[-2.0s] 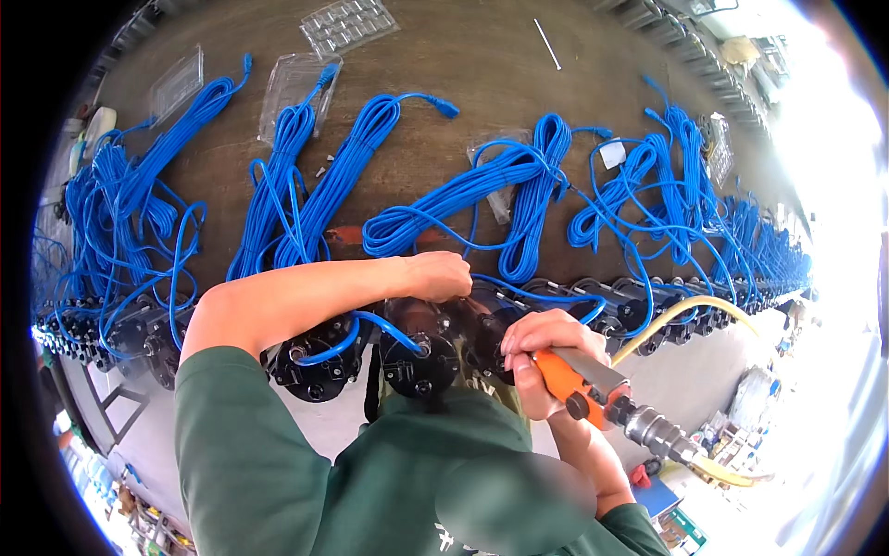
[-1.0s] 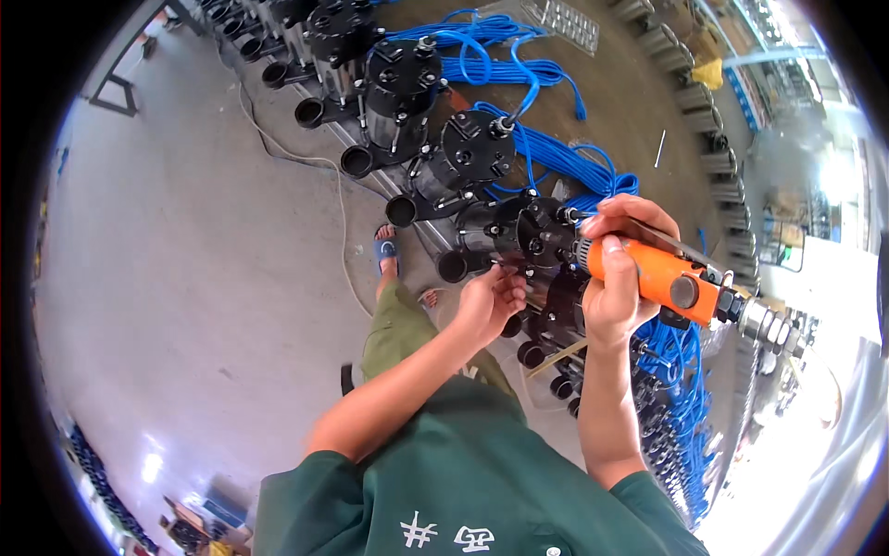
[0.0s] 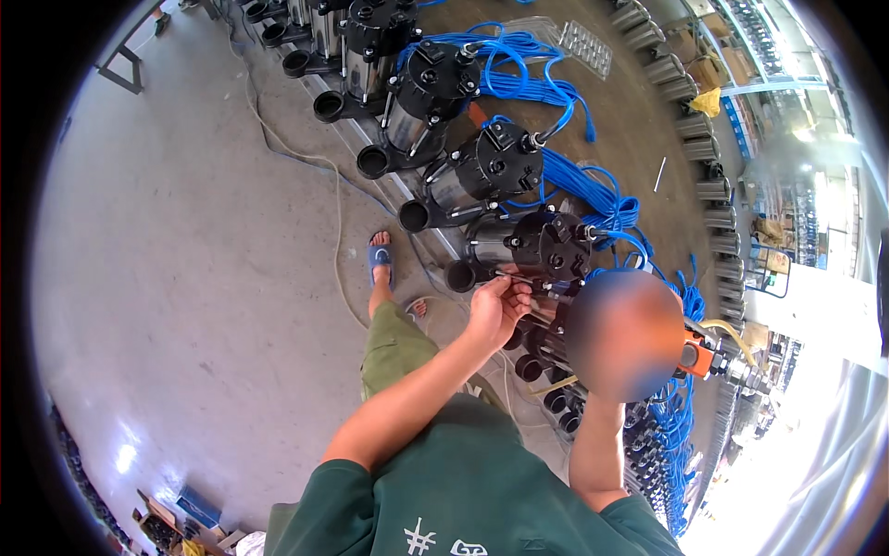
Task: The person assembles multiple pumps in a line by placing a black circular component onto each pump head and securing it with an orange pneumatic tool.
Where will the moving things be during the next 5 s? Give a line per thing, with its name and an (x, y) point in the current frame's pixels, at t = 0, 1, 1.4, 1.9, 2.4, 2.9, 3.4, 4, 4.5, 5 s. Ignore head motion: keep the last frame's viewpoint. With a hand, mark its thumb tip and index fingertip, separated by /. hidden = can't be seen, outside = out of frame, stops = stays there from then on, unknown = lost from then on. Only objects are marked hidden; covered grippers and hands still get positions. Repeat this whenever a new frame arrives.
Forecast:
orange pneumatic screwdriver: (674, 347) (630, 266) (600, 230) (658, 239) (655, 246) (631, 310) (691, 265) (720, 284) (680, 393) (618, 346)
left hand: (505, 276)/(516, 278) (518, 273)/(496, 210) (505, 276)/(490, 215) (503, 271)/(488, 232) (505, 270)/(484, 231) (499, 276)/(483, 214) (512, 287)/(514, 212) (495, 302)/(497, 271) (500, 310)/(503, 301) (500, 309)/(505, 301)
right hand: (623, 312)/(641, 290) (593, 252)/(601, 228) (556, 217)/(571, 190) (637, 222)/(639, 221) (628, 230)/(638, 220) (595, 282)/(612, 266) (657, 239)/(677, 210) (677, 238)/(701, 211) (652, 367)/(672, 344) (588, 339)/(605, 310)

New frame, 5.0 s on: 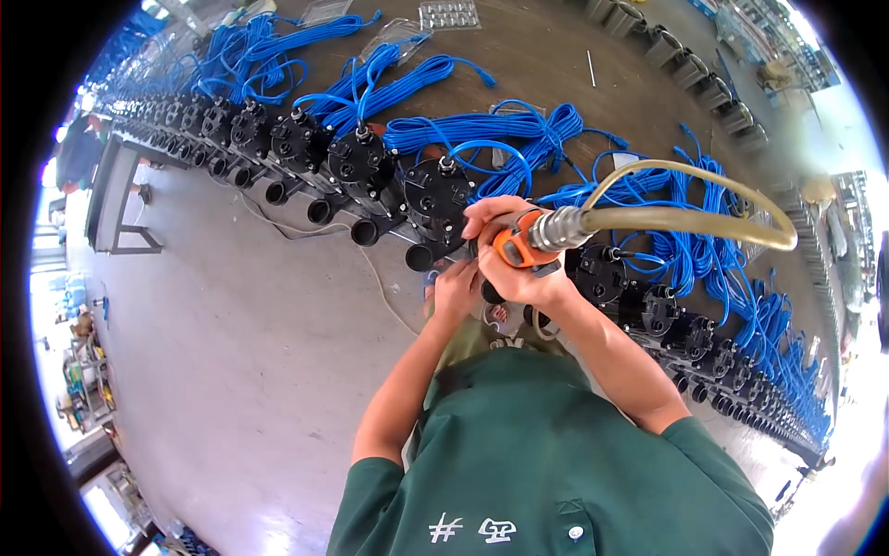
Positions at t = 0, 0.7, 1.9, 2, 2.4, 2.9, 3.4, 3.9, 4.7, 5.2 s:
orange pneumatic screwdriver: (522, 243) (687, 288) (628, 200) (637, 195) (625, 169) (560, 177) (550, 172) (541, 179) (692, 237) (679, 307)
left hand: (481, 270)/(481, 260) (523, 218)/(528, 218) (514, 242)/(517, 243) (509, 231)/(512, 232) (473, 235)/(482, 234) (479, 234)/(483, 230) (479, 235)/(487, 230) (481, 234)/(488, 233) (483, 241)/(479, 239) (533, 260)/(541, 255)
right hand: (483, 252)/(474, 217) (640, 259)/(665, 258) (587, 184)/(616, 182) (598, 183)/(626, 183) (568, 180)/(604, 165) (517, 183)/(538, 158) (510, 185)/(534, 161) (507, 186)/(521, 165) (651, 236)/(669, 194) (626, 284)/(641, 246)

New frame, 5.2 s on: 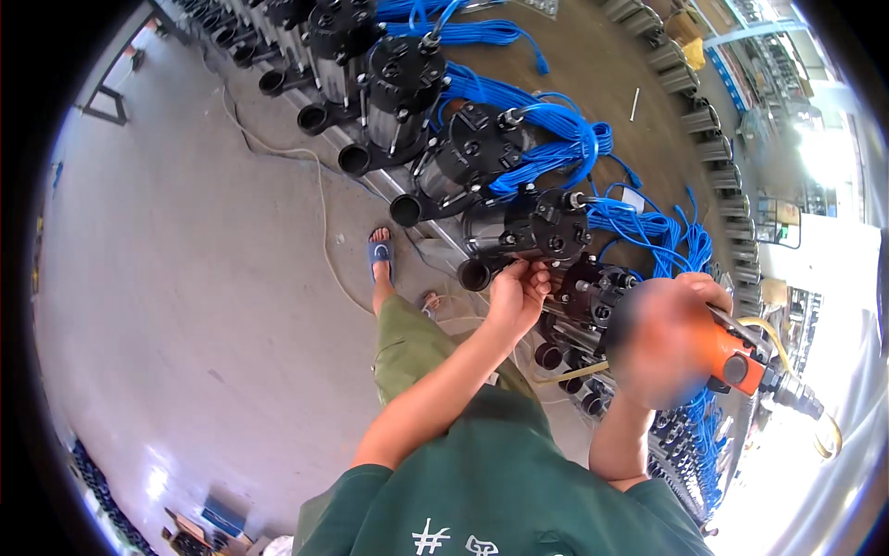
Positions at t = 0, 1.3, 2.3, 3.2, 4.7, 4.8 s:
orange pneumatic screwdriver: (714, 353) (677, 296) (665, 286) (661, 279) (648, 254) (638, 250)
left hand: (521, 257)/(532, 255) (519, 261)/(535, 261) (525, 263)/(540, 263) (533, 263)/(549, 260) (522, 253)/(477, 198) (522, 251)/(481, 199)
right hand: (666, 316)/(695, 285) (627, 266)/(645, 239) (631, 268)/(644, 238) (634, 262)/(646, 222) (595, 234)/(611, 212) (583, 229)/(599, 206)

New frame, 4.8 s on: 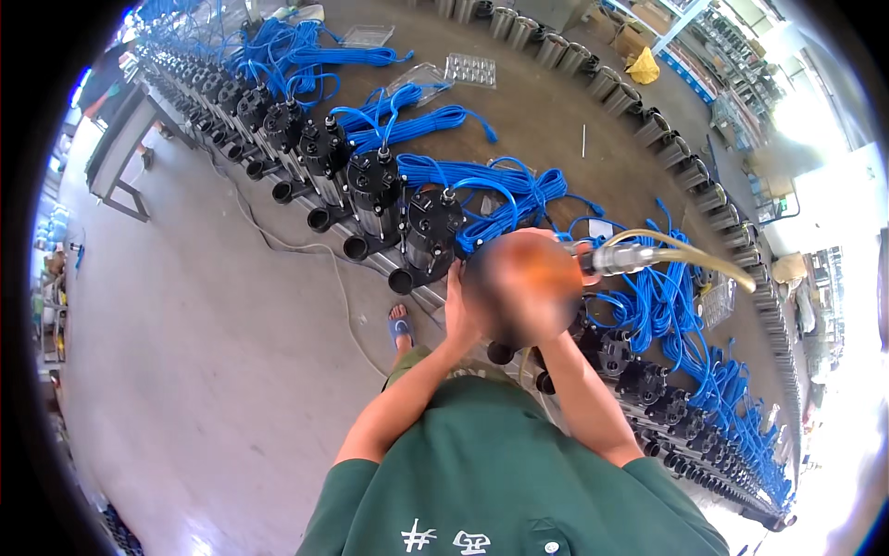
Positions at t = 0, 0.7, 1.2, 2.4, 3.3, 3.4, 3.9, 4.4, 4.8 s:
orange pneumatic screwdriver: (556, 267) (620, 232) (573, 215) (539, 201) (592, 279) (596, 280) (575, 285) (661, 333) (638, 330)
left hand: (501, 297)/(458, 262) (492, 305)/(465, 258) (456, 291)/(466, 255) (474, 292)/(479, 258) (474, 288)/(478, 259) (473, 287)/(478, 258) (503, 307)/(467, 258) (487, 329)/(477, 303) (504, 329)/(504, 324)
right hand: (509, 263)/(515, 244) (571, 216)/(580, 203) (548, 215)/(552, 205) (499, 204)/(506, 187) (557, 270)/(560, 239) (561, 268)/(565, 241) (544, 278)/(552, 259) (611, 308)/(623, 277) (599, 315)/(613, 296)

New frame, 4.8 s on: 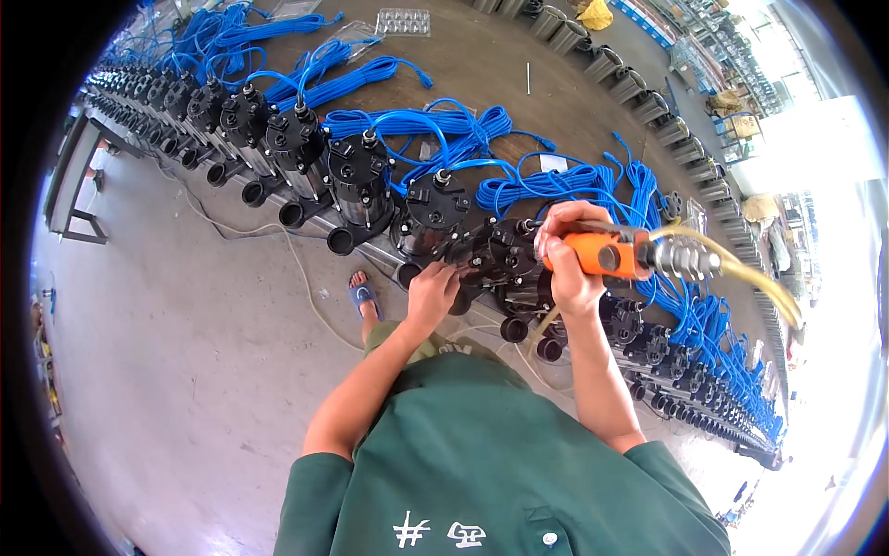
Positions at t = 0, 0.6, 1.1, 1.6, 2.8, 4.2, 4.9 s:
orange pneumatic screwdriver: (597, 253) (538, 241) (502, 255) (658, 298) (652, 210) (647, 297) (590, 269)
left hand: (456, 276)/(455, 270) (451, 276)/(453, 270) (451, 163)/(452, 160) (493, 242)/(496, 241) (450, 252)/(449, 250) (485, 290)/(500, 289) (493, 290)/(495, 292)
right hand: (548, 240)/(561, 215) (490, 243)/(495, 224) (480, 266)/(481, 229) (609, 278)/(627, 272) (603, 204)/(620, 203) (613, 290)/(625, 253) (553, 265)/(555, 239)

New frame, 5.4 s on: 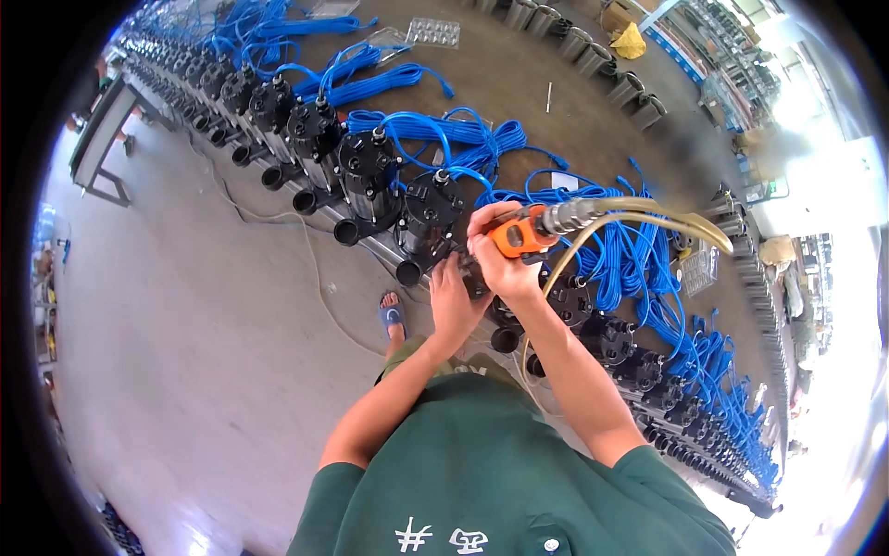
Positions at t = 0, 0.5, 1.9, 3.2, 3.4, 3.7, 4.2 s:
orange pneumatic screwdriver: (520, 235) (609, 233) (594, 264) (637, 280) (635, 293) (593, 313) (708, 358)
left hand: (489, 292)/(455, 252) (479, 291)/(448, 257) (494, 297)/(475, 233) (493, 309)/(491, 304) (493, 312)/(491, 306) (496, 317)/(495, 310) (560, 218)/(562, 214)
right hand: (473, 235)/(479, 222) (567, 221)/(575, 207) (547, 256)/(557, 223) (596, 281)/(605, 260) (594, 292)/(600, 270) (553, 306)/(558, 294) (667, 328)/(690, 314)

